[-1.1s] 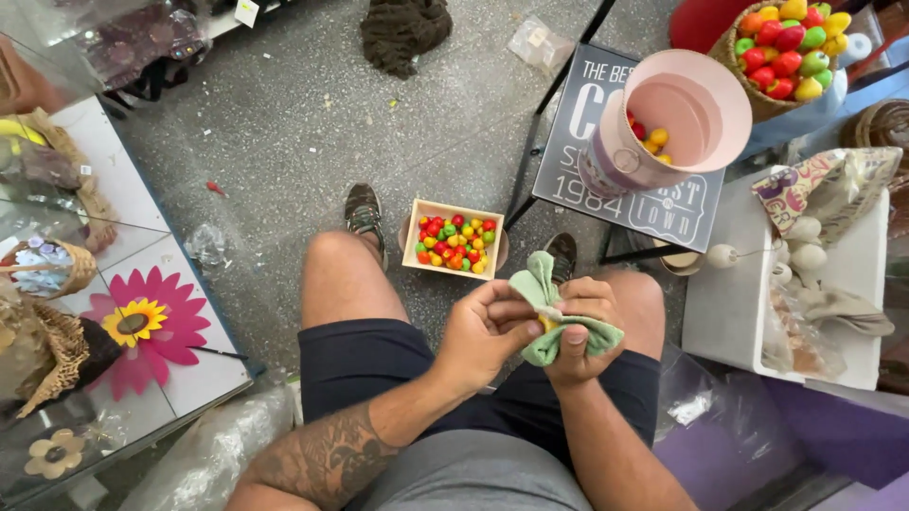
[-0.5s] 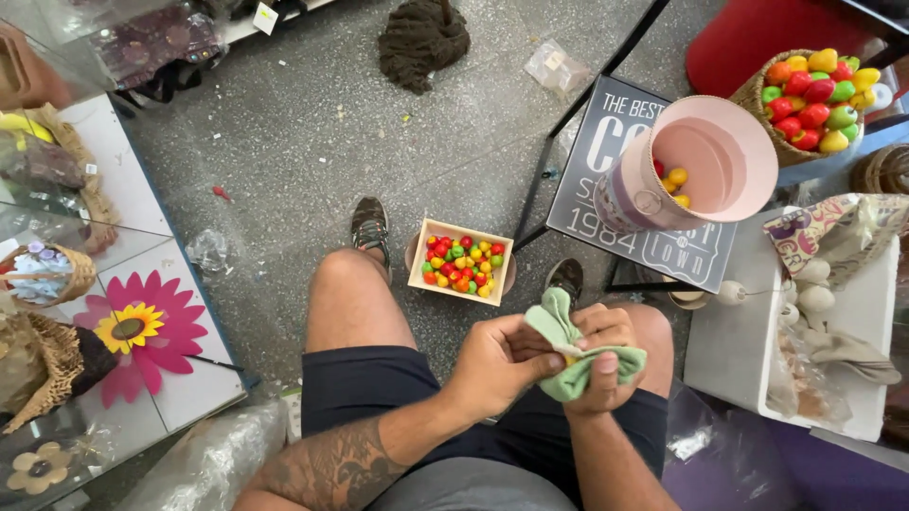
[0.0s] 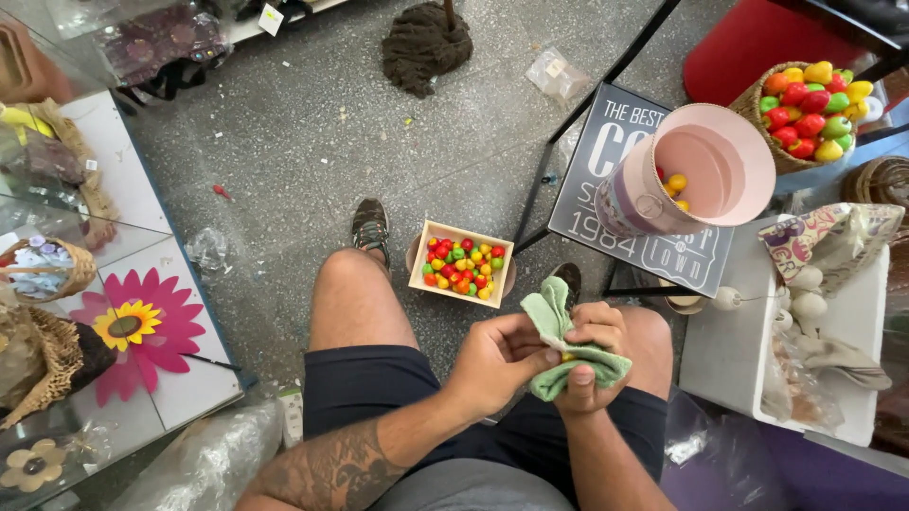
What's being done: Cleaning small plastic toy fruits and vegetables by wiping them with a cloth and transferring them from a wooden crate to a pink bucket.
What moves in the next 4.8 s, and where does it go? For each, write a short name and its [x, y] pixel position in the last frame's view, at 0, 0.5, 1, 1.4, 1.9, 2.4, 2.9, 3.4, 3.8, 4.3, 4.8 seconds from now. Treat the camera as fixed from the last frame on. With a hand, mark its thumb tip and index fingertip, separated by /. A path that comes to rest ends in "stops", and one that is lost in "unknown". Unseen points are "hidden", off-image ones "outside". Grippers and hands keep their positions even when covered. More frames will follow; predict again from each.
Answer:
green cloth: [571, 346] [575, 351] [576, 331] [594, 314] [598, 313] [592, 315] [595, 310] [590, 289] [651, 305] [635, 315] [613, 297]
yellow toy fruit: [567, 356] [555, 331] [546, 310] [480, 250] [460, 248] [441, 246] hidden hidden hidden hidden hidden
left hand: [570, 357]/[562, 333] [569, 365]/[563, 339] [547, 317]/[541, 281] [485, 255]/[477, 238] [460, 263]/[454, 251] [443, 251]/[434, 234] [447, 237]/[441, 230] [512, 201]/[512, 194] [700, 184]/[700, 186] [647, 171]/[643, 169] [678, 249]/[678, 209]
right hand: [576, 368]/[567, 339] [606, 351]/[581, 360] [618, 297]/[591, 316] [644, 275]/[621, 293] [649, 279]/[630, 292] [645, 280]/[621, 297] [640, 270]/[616, 290] [662, 292]/[637, 296] [696, 312]/[670, 303] [673, 321]/[647, 301] [657, 292]/[624, 266]

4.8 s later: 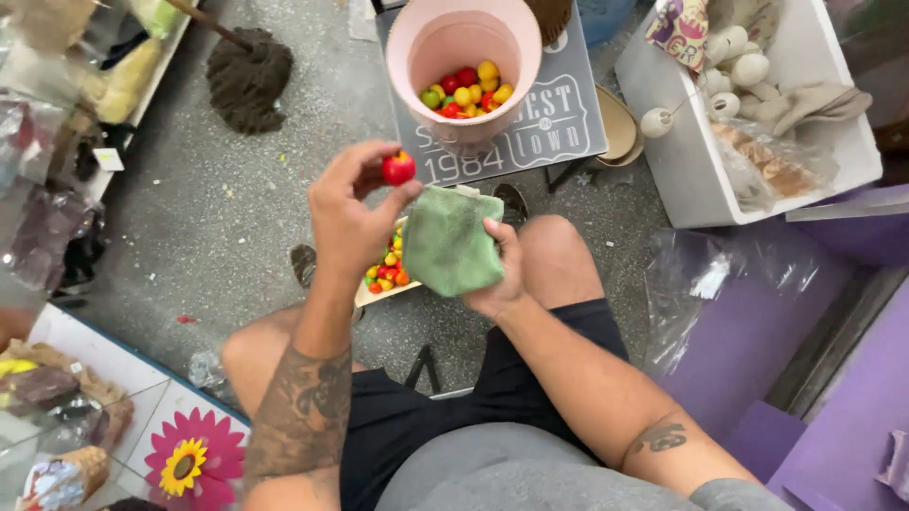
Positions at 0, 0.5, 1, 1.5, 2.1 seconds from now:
green cloth: [452, 240] [366, 336] outside outside outside
red toy fruit: [399, 169] [312, 380] outside hidden hidden
left hand: [425, 184]/[398, 146] [330, 387]/[303, 363] outside/[292, 482] outside outside
right hand: [483, 212]/[450, 202] [391, 342]/[360, 324] outside outside outside

